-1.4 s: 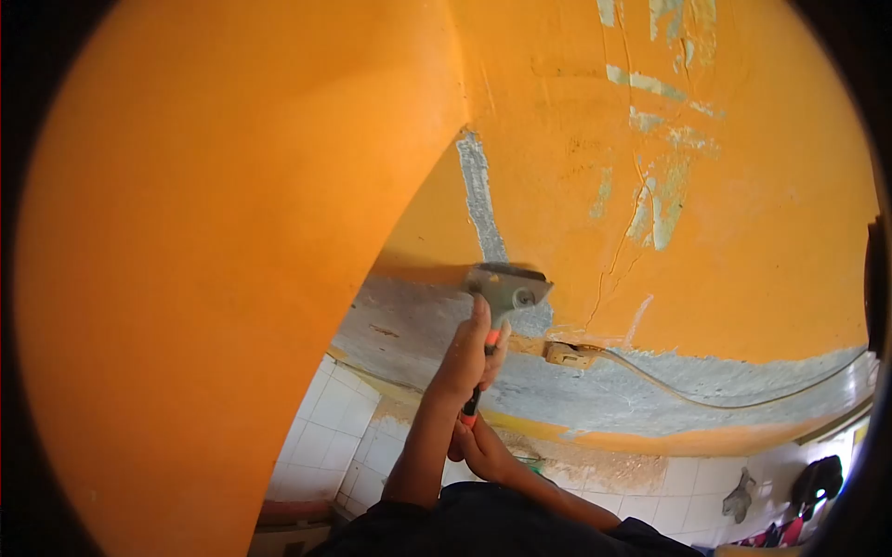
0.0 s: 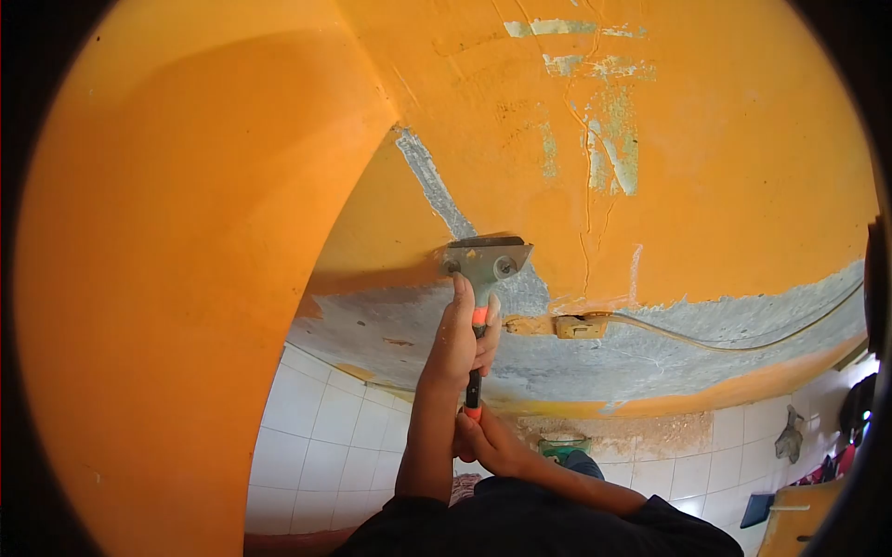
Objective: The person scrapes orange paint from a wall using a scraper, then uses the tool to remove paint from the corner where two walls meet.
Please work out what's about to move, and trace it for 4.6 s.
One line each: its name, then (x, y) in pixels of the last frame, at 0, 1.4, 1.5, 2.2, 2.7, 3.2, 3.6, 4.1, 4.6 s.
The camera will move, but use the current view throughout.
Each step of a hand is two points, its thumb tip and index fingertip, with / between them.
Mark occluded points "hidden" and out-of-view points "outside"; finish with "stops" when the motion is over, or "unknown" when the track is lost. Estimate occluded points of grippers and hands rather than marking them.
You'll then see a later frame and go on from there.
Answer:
paint scraper with black and orange handle: (479, 316) (470, 292) (479, 308) (480, 314) (489, 321) (471, 291) (471, 304) (468, 299) (461, 293)
left hand: (452, 276)/(490, 323) (436, 251)/(484, 301) (443, 262)/(488, 309) (449, 268)/(491, 314) (458, 284)/(498, 326) (433, 248)/(483, 296) (434, 258)/(485, 306) (428, 254)/(478, 302) (422, 250)/(474, 299)
right hand: (464, 421)/(463, 426) (455, 408)/(455, 411) (466, 416)/(464, 422) (472, 416)/(472, 423) (479, 418)/(478, 424) (462, 403)/(463, 408) (462, 416)/(463, 421) (460, 411)/(461, 416) (446, 419)/(450, 422)

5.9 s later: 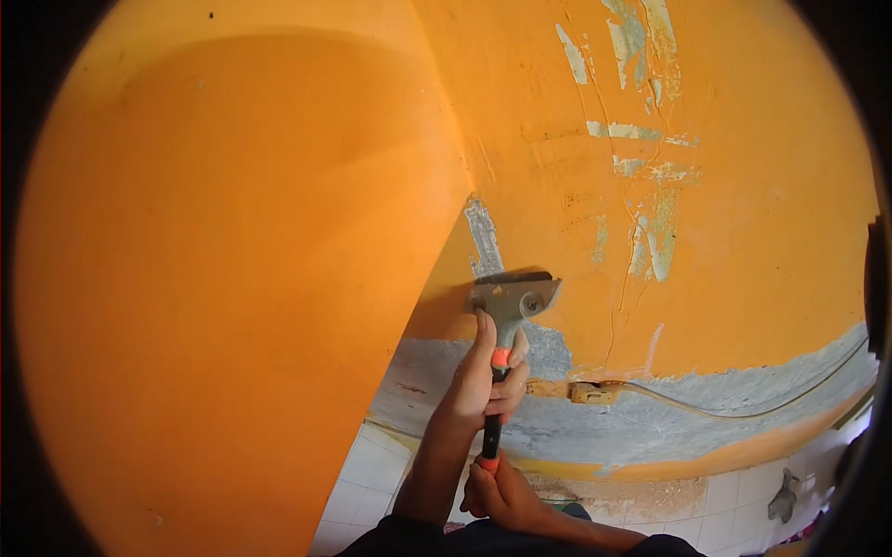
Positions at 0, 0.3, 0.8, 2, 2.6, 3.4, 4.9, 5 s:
paint scraper with black and orange handle: (500, 358) (502, 351) (499, 349) (488, 333) (488, 319) stops
left hand: (473, 312)/(514, 363) (468, 299)/(513, 354) (471, 302)/(515, 355) (458, 286)/(503, 341) (459, 279)/(506, 337) (453, 266)/(505, 324) stops
right hand: (473, 468)/(476, 471) (472, 466)/(474, 470) (473, 468)/(474, 472) (461, 463)/(462, 464) (468, 460)/(464, 464) (476, 456)/(471, 462) (458, 452)/(461, 452) (464, 457)/(464, 454)

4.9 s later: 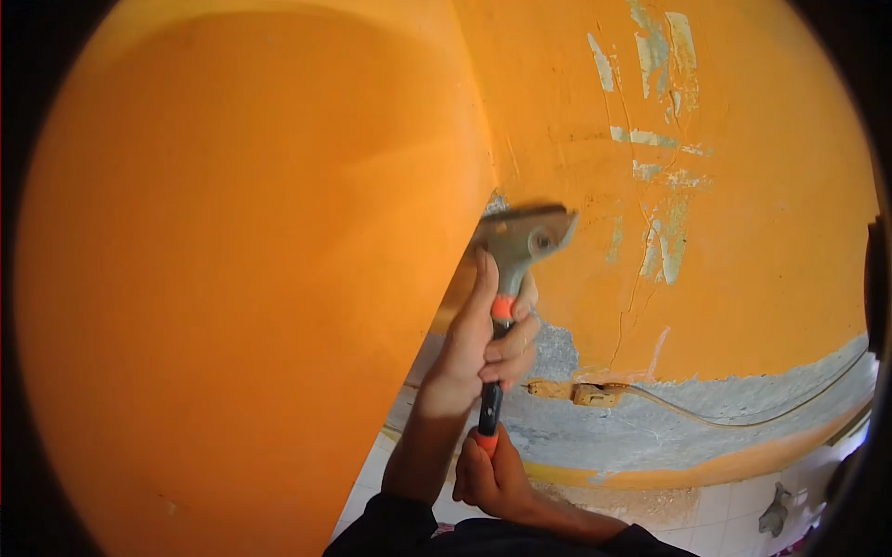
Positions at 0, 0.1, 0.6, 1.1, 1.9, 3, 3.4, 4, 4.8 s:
paint scraper with black and orange handle: (503, 306) (505, 307) (509, 307) (514, 307) (534, 329) (502, 395) (501, 396) (514, 409) (505, 410)
left hand: (470, 252)/(518, 316) (470, 255)/(520, 318) (475, 259)/(524, 318) (479, 261)/(530, 320) (497, 281)/(550, 333) (488, 371)/(508, 388) (489, 369)/(506, 393) (513, 397)/(523, 404) (493, 389)/(517, 393)
right hand: (465, 447)/(468, 447) (472, 452)/(471, 449) (476, 450)/(479, 449) (485, 449)/(487, 448) (519, 454)/(519, 453) (509, 470)/(506, 479) (504, 471)/(501, 480) (534, 483)/(522, 482) (522, 480)/(508, 498)

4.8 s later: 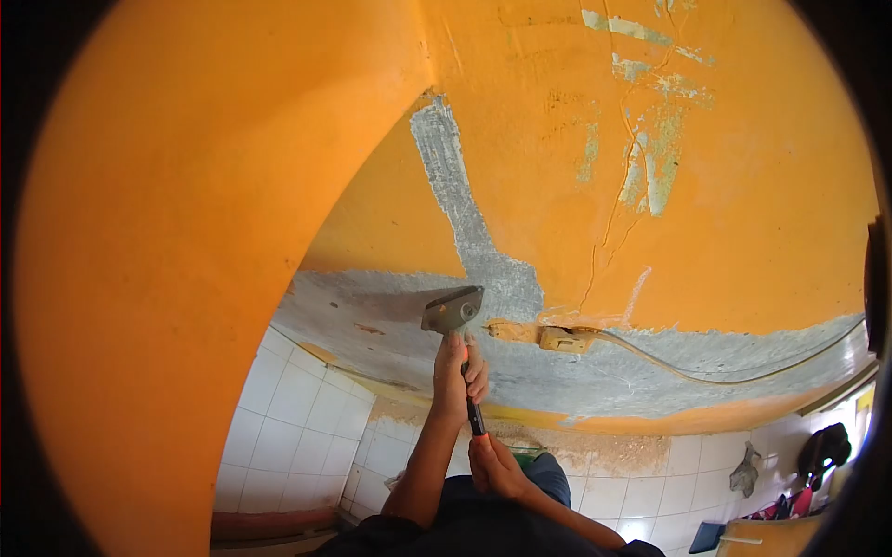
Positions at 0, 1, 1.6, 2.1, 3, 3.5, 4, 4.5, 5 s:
paint scraper with black and orange handle: (463, 356) (455, 348) (460, 351) (455, 349) (443, 338) (440, 331) stops
left hand: (448, 333)/(475, 338) (446, 326)/(465, 333) (431, 326)/(463, 346) (430, 317)/(462, 346) (414, 305)/(448, 337) (411, 296)/(447, 331) (412, 299)/(444, 333) (409, 301)/(445, 334) (410, 291)/(445, 328)
right hand: (486, 435)/(472, 454) (474, 431)/(469, 455) (475, 429)/(472, 454) (470, 425)/(465, 451) (457, 417)/(452, 448) (452, 416)/(448, 447) (445, 416)/(439, 445) (445, 418)/(441, 450) (443, 411)/(435, 444)

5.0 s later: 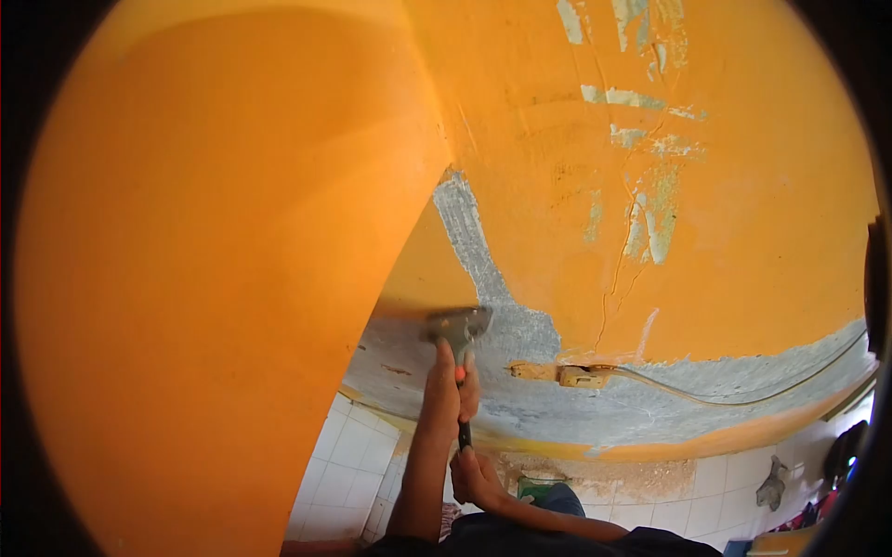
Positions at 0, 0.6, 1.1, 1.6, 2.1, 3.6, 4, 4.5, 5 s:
paint scraper with black and orange handle: (460, 373) (457, 365) (466, 379) (509, 385) (511, 391) (500, 383) (501, 385) (499, 381) (499, 376)
left hand: (436, 340)/(469, 372) (436, 329)/(470, 361) (444, 347)/(477, 374) (483, 351)/(515, 383) (482, 356)/(515, 390) (474, 347)/(507, 388) (476, 345)/(505, 389) (473, 342)/(505, 386) (472, 336)/(509, 380)
right hand: (468, 447)/(460, 478) (463, 440)/(456, 469) (474, 447)/(469, 474) (515, 453)/(507, 473) (510, 456)/(504, 477) (490, 456)/(487, 474) stops

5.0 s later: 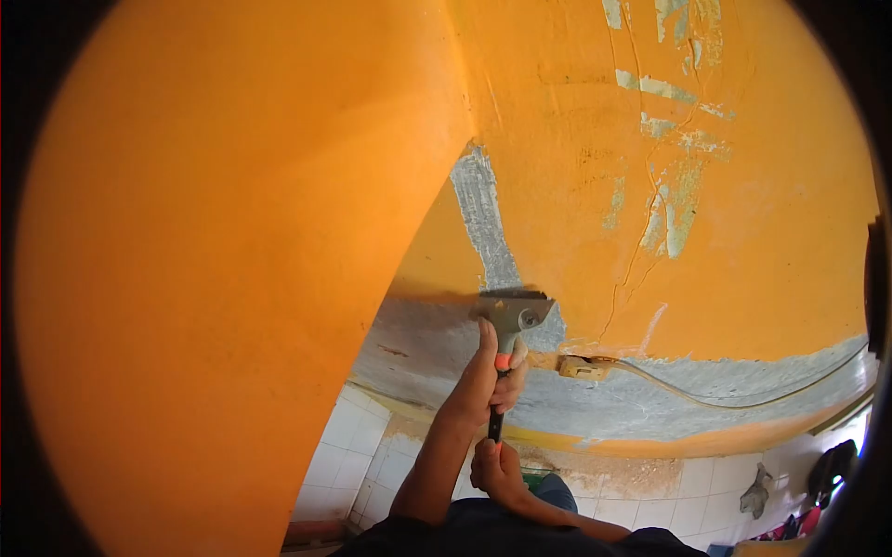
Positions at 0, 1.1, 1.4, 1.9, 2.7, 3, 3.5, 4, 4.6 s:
paint scraper with black and orange handle: (502, 362) (502, 359) (497, 343) (500, 349) (501, 339) (499, 340) (503, 342) (511, 380) (501, 374)
left hand: (479, 320)/(513, 366) (477, 311)/(516, 360) (467, 299)/(509, 350) (469, 302)/(511, 354) (466, 291)/(512, 346) (465, 294)/(511, 344) (468, 293)/(512, 348) (490, 346)/(517, 386) (478, 337)/(506, 380)
right hand: (485, 440)/(481, 461) (485, 444)/(483, 463) (481, 442)/(477, 462) (485, 444)/(479, 465) (485, 442)/(481, 460) (486, 446)/(481, 464) (488, 445)/(485, 464) (504, 439)/(499, 456) (484, 442)/(481, 458)

